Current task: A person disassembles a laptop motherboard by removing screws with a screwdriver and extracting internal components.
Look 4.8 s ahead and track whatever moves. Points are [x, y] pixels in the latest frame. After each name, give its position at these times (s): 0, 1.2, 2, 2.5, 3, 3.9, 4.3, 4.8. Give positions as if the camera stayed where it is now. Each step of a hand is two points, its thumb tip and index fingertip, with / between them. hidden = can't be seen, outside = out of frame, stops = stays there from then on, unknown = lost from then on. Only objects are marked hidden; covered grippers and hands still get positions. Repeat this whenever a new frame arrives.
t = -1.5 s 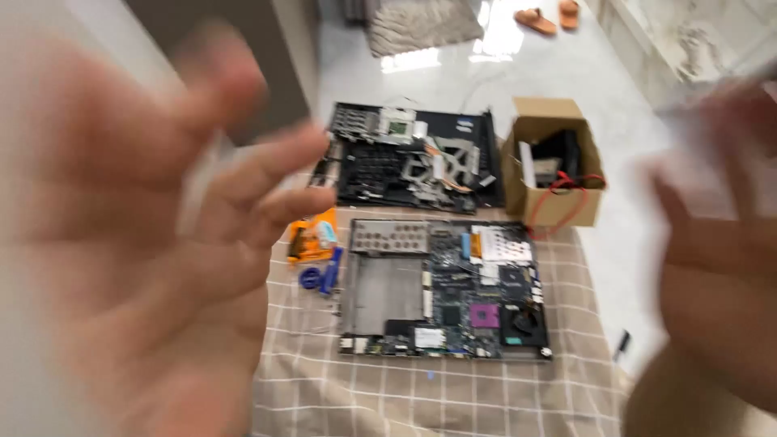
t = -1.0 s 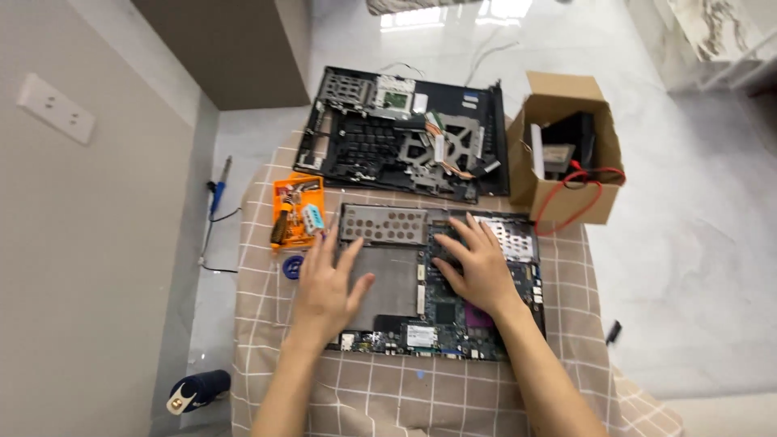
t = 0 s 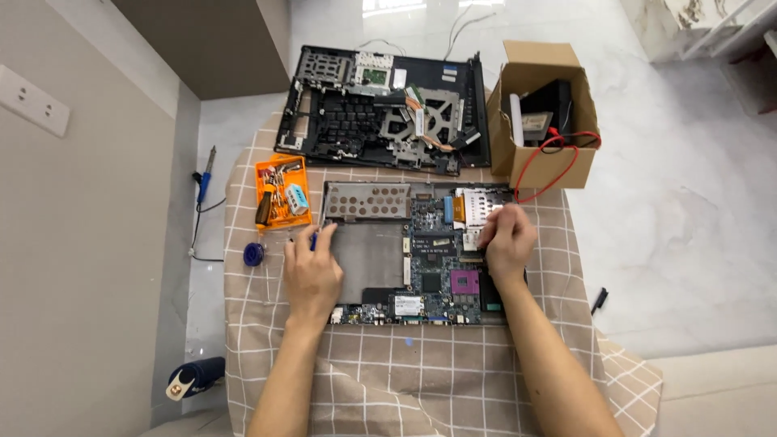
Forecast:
laptop base with motherboard: [420, 254] [420, 254] [420, 254] [420, 254] [420, 254] [429, 259] [439, 271] [494, 295]
blue-handled screwdriver: [314, 237] [238, 266] [243, 269] [238, 266] [241, 269] [322, 320] [321, 331] [296, 316]
left hand: [326, 250]/[336, 227] [266, 260]/[247, 256] [269, 263]/[252, 258] [262, 267]/[245, 257] [265, 267]/[248, 258] [346, 334]/[331, 299] [340, 333]/[331, 306] [330, 313]/[311, 286]
right hand: [510, 207]/[487, 226] [486, 202]/[474, 213] [481, 217]/[490, 206] [479, 231]/[475, 189] [480, 231]/[480, 192] [426, 202]/[435, 187] [439, 214]/[461, 199] [553, 231]/[550, 226]

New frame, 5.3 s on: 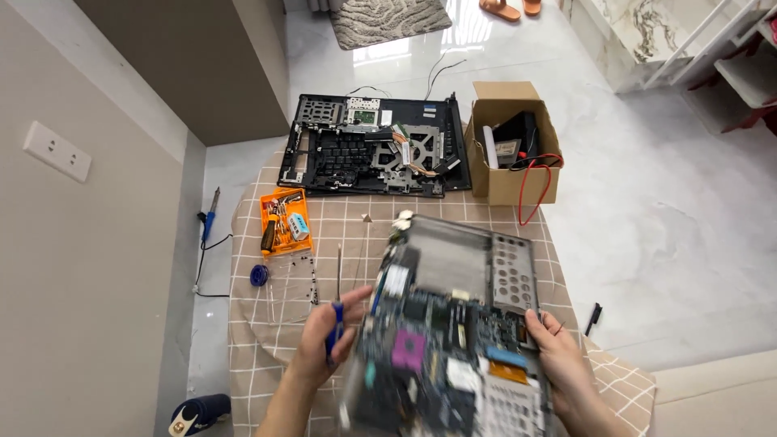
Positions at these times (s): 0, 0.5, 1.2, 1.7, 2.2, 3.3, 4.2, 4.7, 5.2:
laptop base with motherboard: [449, 330] [450, 286] [452, 280] [455, 287] [459, 271] [467, 271] stops
blue-handled screwdriver: [336, 312] hidden hidden [355, 241] [362, 211] [258, 206] [272, 172] [275, 167] [273, 165]
open cardboard box with parts: [514, 146] [514, 146] [514, 146] [533, 128] [523, 139] [518, 141] [495, 131] stops
left hand: [334, 307]/[367, 291] [372, 268]/[370, 255] [370, 237]/[363, 227] [378, 237]/[362, 231] [383, 221]/[362, 209] [271, 208]/[275, 203] [288, 176]/[282, 176] [291, 174]/[286, 174] [284, 173]/[263, 185]
right hand: [531, 315]/[520, 321] [505, 320]/[498, 318] [660, 202]/[663, 183] [501, 155]/[500, 162] [481, 164]/[481, 170] [470, 146]/[484, 133] [414, 175]/[449, 171] [422, 165]/[452, 167] [415, 167]/[439, 167]

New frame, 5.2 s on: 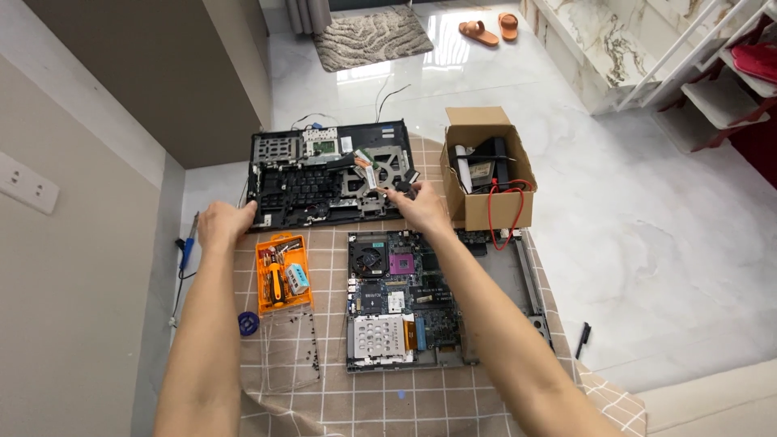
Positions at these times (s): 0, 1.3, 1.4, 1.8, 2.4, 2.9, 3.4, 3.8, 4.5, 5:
blue-handled screwdriver: [243, 198] [240, 205] [238, 196] [355, 257] [362, 292] [357, 293] [361, 291] [374, 306] [364, 280] [360, 285]
left hand: [254, 206]/[234, 219] [254, 209]/[243, 201] [248, 199]/[245, 190] [368, 254]/[361, 228] [373, 285]/[373, 269] [366, 288]/[373, 272] [370, 286]/[376, 271] [371, 283]/[378, 261] [362, 286]/[377, 270] [368, 290]/[373, 255]
right hand: [386, 193]/[411, 191] [498, 133]/[509, 146] [517, 126]/[529, 126] [413, 282]/[413, 257] [431, 272]/[430, 260] [428, 271]/[426, 265] [439, 279]/[433, 278] [435, 282]/[433, 275] [425, 281]/[426, 271] [422, 283]/[430, 272]

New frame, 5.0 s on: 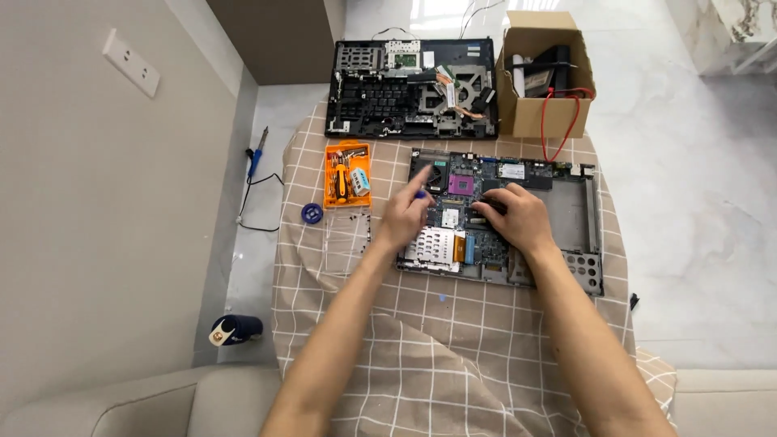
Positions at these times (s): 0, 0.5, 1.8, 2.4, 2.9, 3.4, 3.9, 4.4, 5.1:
blue-handled screwdriver: [420, 194] [311, 209] [312, 203] [302, 204] [297, 205] [293, 203] [302, 205] [297, 204] [377, 171]
left hand: [428, 199]/[437, 168] [299, 221]/[312, 203] [304, 187]/[281, 186] [285, 186]/[267, 187] [282, 184]/[251, 182] [275, 188]/[247, 187] [288, 189]/[257, 185] [277, 190]/[253, 190] [355, 142]/[340, 141]
right hand: [478, 206]/[487, 197] [480, 203]/[487, 190] [477, 203]/[483, 189] [476, 203]/[484, 190] [478, 200]/[486, 189] [480, 201]/[486, 190] [480, 202]/[487, 190] [480, 202]/[488, 191] [456, 220]/[463, 185]

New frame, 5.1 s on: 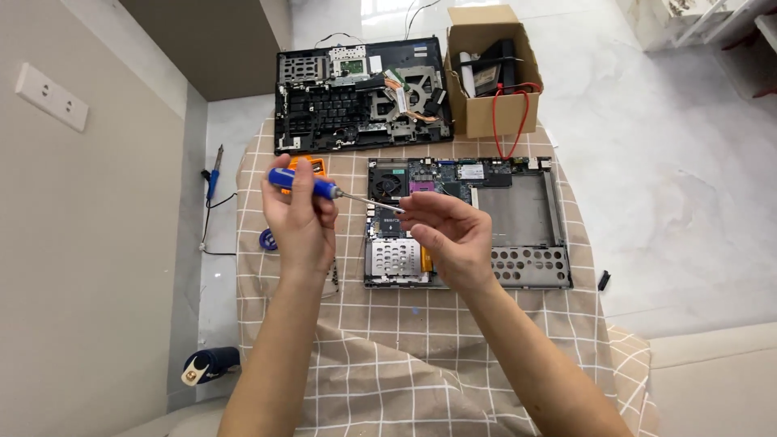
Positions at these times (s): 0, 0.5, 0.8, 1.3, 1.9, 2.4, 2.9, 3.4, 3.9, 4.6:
blue-handled screwdriver: [325, 189] [352, 189] [325, 200] [302, 243] [173, 270] [216, 279] [256, 279] [276, 274] [180, 287] [265, 265]
left hand: [296, 163]/[283, 161] [326, 160]/[312, 159] [286, 171]/[264, 161] [252, 226]/[218, 189] [93, 264]/[55, 241] [158, 305]/[87, 249] [200, 301]/[130, 235] [216, 279]/[164, 226] [113, 298]/[61, 271] [285, 258]/[247, 243]
right hand: [412, 232]/[416, 195] [414, 216]/[417, 199] [427, 239]/[429, 224] [456, 264]/[446, 252] [297, 252]/[293, 251] [390, 259]/[383, 271] [430, 281]/[420, 291] [479, 259]/[469, 251] [315, 255]/[312, 250] [318, 233]/[318, 228]

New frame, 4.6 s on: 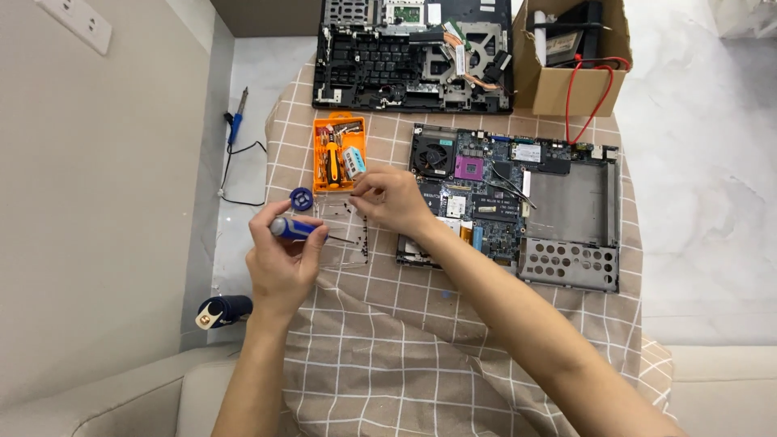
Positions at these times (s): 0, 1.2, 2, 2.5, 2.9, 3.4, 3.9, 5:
blue-handled screwdriver: [306, 231] [291, 230] [282, 246] [289, 260] [294, 261] [284, 259] [339, 237] [386, 281]
left hand: [328, 226]/[288, 204] [288, 211]/[244, 200] [258, 229]/[224, 240] [269, 246]/[244, 259] [286, 249]/[248, 262] [258, 251]/[237, 261] [295, 229]/[273, 223] [342, 303]/[286, 251]
right hand: [354, 199]/[355, 194] [384, 254]/[371, 236] [382, 254]/[379, 239] [387, 257]/[382, 246] [388, 256]/[385, 246] [390, 252]/[385, 234] [444, 270]/[441, 228] [550, 306]/[536, 290]

